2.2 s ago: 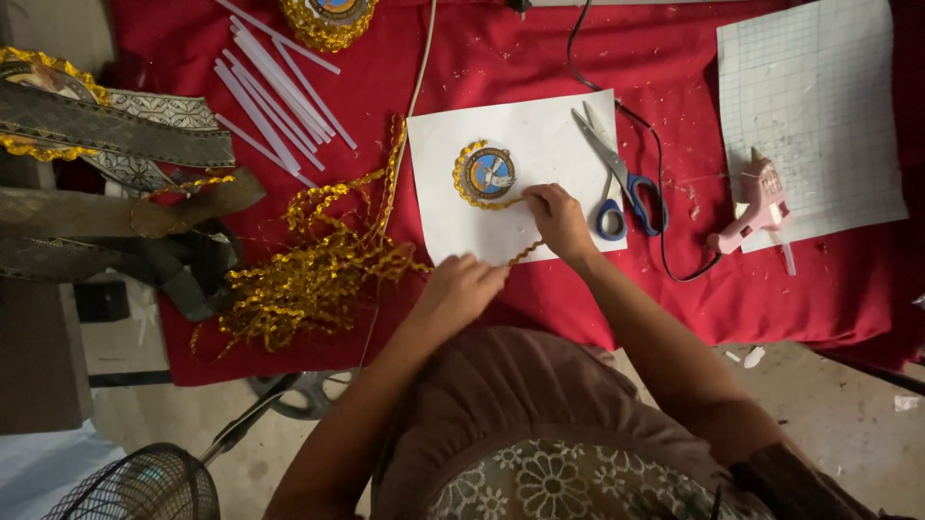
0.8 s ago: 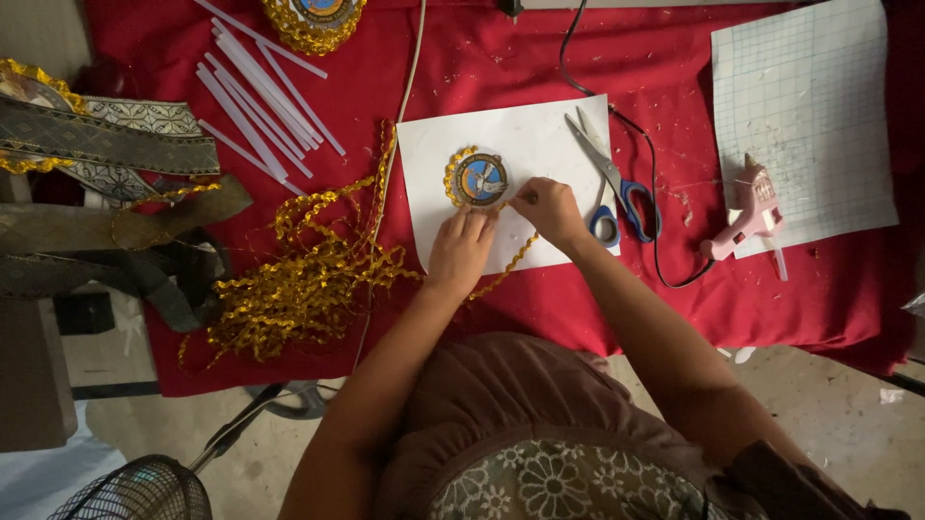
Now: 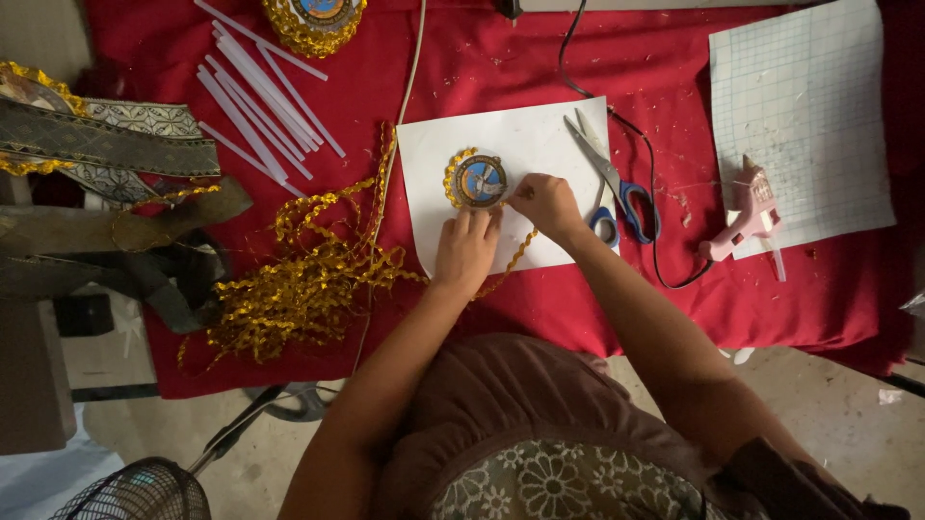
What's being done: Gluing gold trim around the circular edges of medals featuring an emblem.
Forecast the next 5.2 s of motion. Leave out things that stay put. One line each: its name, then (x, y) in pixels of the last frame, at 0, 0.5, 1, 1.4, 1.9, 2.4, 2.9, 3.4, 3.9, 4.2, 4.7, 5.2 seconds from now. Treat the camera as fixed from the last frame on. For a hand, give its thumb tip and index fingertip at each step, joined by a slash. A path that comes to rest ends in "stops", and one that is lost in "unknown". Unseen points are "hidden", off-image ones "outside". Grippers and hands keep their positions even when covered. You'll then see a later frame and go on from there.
gold wavy trim strand: (526, 202) (528, 198) (529, 197) (527, 196) (528, 193) (532, 194) (523, 185) (522, 185) (529, 186) stops
left hand: (490, 231)/(495, 208) (489, 230)/(494, 209) (491, 229)/(495, 211) (488, 229)/(501, 202) (492, 231)/(501, 206) (493, 230)/(501, 208) (493, 237)/(492, 230) (483, 228)/(484, 203) (477, 228)/(478, 215) (474, 233)/(483, 217) (470, 228)/(473, 215) (494, 280)/(494, 272)
right hand: (509, 200)/(519, 195) (516, 194)/(521, 188) (511, 192)/(521, 185) (510, 194)/(520, 185) (515, 184)/(518, 176) (518, 179)/(521, 169) (528, 214)/(511, 194) (532, 215)/(513, 196) (514, 227)/(516, 225) (515, 223)/(514, 215) (578, 174)/(576, 165) (510, 231)/(492, 214)

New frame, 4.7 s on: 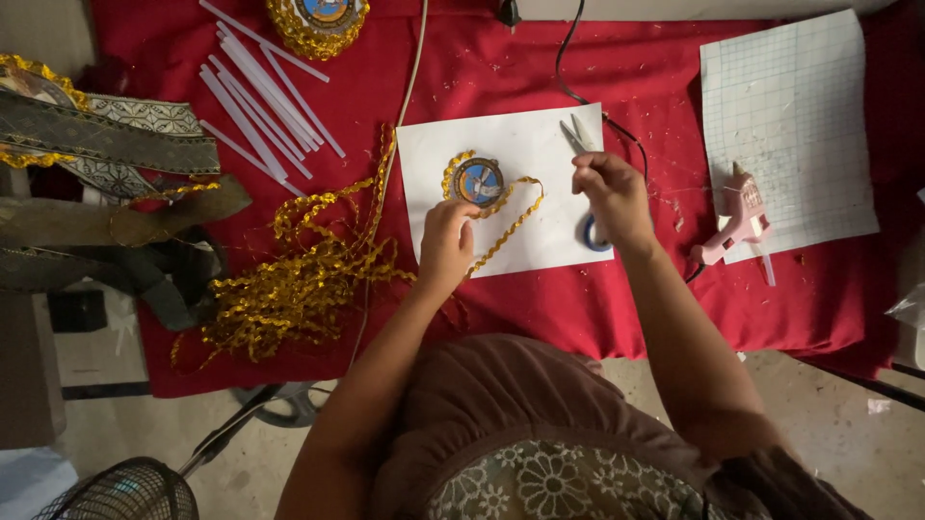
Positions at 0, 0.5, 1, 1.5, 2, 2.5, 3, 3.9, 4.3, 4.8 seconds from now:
left hand: (471, 224)/(474, 210) (494, 276)/(494, 267) (484, 260)/(480, 255) (479, 250)/(475, 244) (491, 269)/(496, 254) (497, 281)/(508, 266) (480, 244)/(485, 216) (482, 252)/(478, 250) (490, 299)/(489, 289) (478, 289)/(469, 285)
right hand: (578, 171)/(576, 163) (510, 227)/(493, 210) (496, 240)/(482, 208) (508, 227)/(507, 220) (612, 194)/(604, 203) (529, 233)/(505, 207) (512, 233)/(494, 214) (562, 215)/(562, 222) (478, 253)/(488, 259) (477, 261)/(484, 261)

